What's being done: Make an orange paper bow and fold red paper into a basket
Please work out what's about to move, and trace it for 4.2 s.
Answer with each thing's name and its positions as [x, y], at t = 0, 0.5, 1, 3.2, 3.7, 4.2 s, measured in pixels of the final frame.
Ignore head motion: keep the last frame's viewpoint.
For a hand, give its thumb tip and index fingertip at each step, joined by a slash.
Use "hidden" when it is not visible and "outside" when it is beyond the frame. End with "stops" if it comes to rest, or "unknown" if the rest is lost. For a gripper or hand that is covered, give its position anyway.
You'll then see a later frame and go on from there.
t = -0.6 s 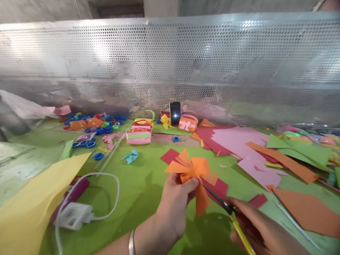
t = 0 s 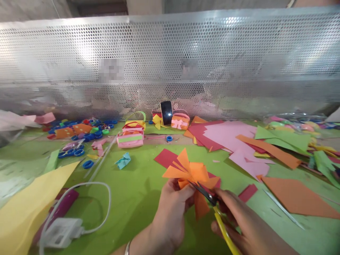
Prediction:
orange paper bow: [192, 178] [191, 180] [191, 180] [200, 186] stops
yellow-handled scissors: [215, 205] [214, 207] [214, 207] hidden [232, 214] [233, 215]
left hand: [202, 186]/[196, 176] [204, 186]/[200, 178] [203, 186]/[199, 179] [207, 195]/[202, 182] stops

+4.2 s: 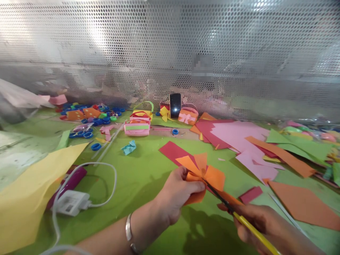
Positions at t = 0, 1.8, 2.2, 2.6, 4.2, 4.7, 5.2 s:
orange paper bow: [203, 178] [204, 180] [205, 183] [206, 185] [203, 179] [197, 174] [195, 172]
yellow-handled scissors: [233, 211] [229, 186] [228, 185] [229, 187] hidden hidden hidden
left hand: [210, 187]/[207, 177] [216, 186]/[207, 178] [216, 188]/[209, 180] [217, 192]/[210, 186] [214, 185]/[209, 182] [201, 176]/[196, 177] [203, 174]/[199, 176]
right hand: [228, 224]/[215, 214] [210, 186]/[215, 178] [210, 185]/[215, 176] [210, 188]/[214, 178] unknown

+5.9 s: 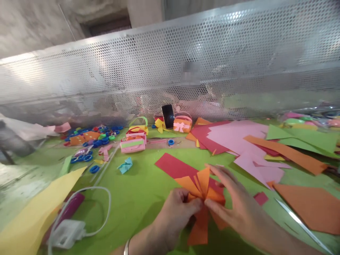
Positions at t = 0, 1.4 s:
left hand: [207, 203]/[204, 208] [202, 197]/[202, 203]
right hand: [209, 193]/[207, 166] [212, 213]/[204, 217]

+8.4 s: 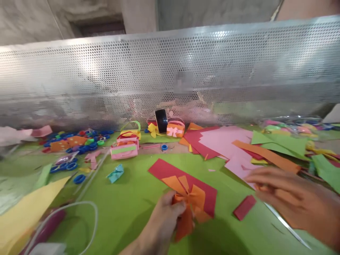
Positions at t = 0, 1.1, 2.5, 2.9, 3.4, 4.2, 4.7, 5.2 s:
orange paper bow: [189, 200] [192, 200] [186, 195] [187, 194] [183, 191] [195, 196] [200, 191] [192, 200]
left hand: [188, 204]/[190, 203] [193, 199]/[191, 208] [192, 192]/[190, 195] [193, 194]/[190, 197] [190, 190]/[186, 189] [189, 193]/[192, 204] [175, 191]/[173, 183] [194, 203]/[191, 209]

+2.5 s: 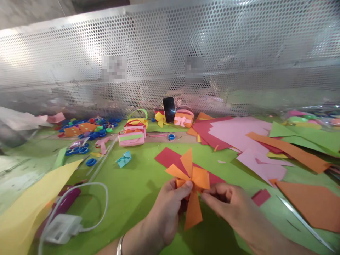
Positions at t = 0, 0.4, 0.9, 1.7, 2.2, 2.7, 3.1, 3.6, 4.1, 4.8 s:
orange paper bow: [192, 183] [193, 182] [189, 179] [202, 184] [207, 180] [198, 188] [198, 188] [197, 190] [197, 190] [202, 191]
left hand: [200, 181]/[196, 184] [200, 183]/[197, 186] [197, 179]/[193, 178] [196, 181]/[198, 192] [181, 178]/[179, 171] [200, 191]/[197, 196] [199, 198]/[196, 210] [199, 190]/[195, 198] [204, 189]/[202, 196] [204, 191]/[199, 197]
right hand: [198, 193]/[202, 203] [198, 195]/[212, 210] [219, 185]/[217, 184] [219, 189]/[208, 186] [212, 175]/[222, 188] [216, 177]/[214, 161] [212, 186]/[209, 188] [212, 197]/[201, 200] [213, 202]/[199, 202] [210, 186]/[209, 164]

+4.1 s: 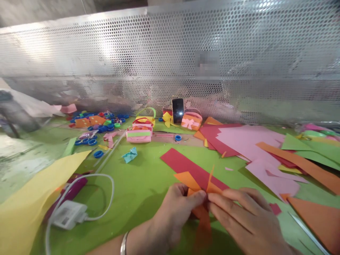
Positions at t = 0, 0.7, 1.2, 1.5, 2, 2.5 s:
left hand: [213, 193]/[209, 200] [212, 195]/[205, 201] [212, 209]/[211, 185] [212, 206]/[212, 192] [210, 210]/[217, 197] [215, 195]/[209, 190]
right hand: [221, 208]/[205, 206] [218, 191]/[218, 169] [210, 193]/[208, 175] [213, 188]/[209, 175] [212, 195]/[209, 176] [215, 183]/[210, 173]

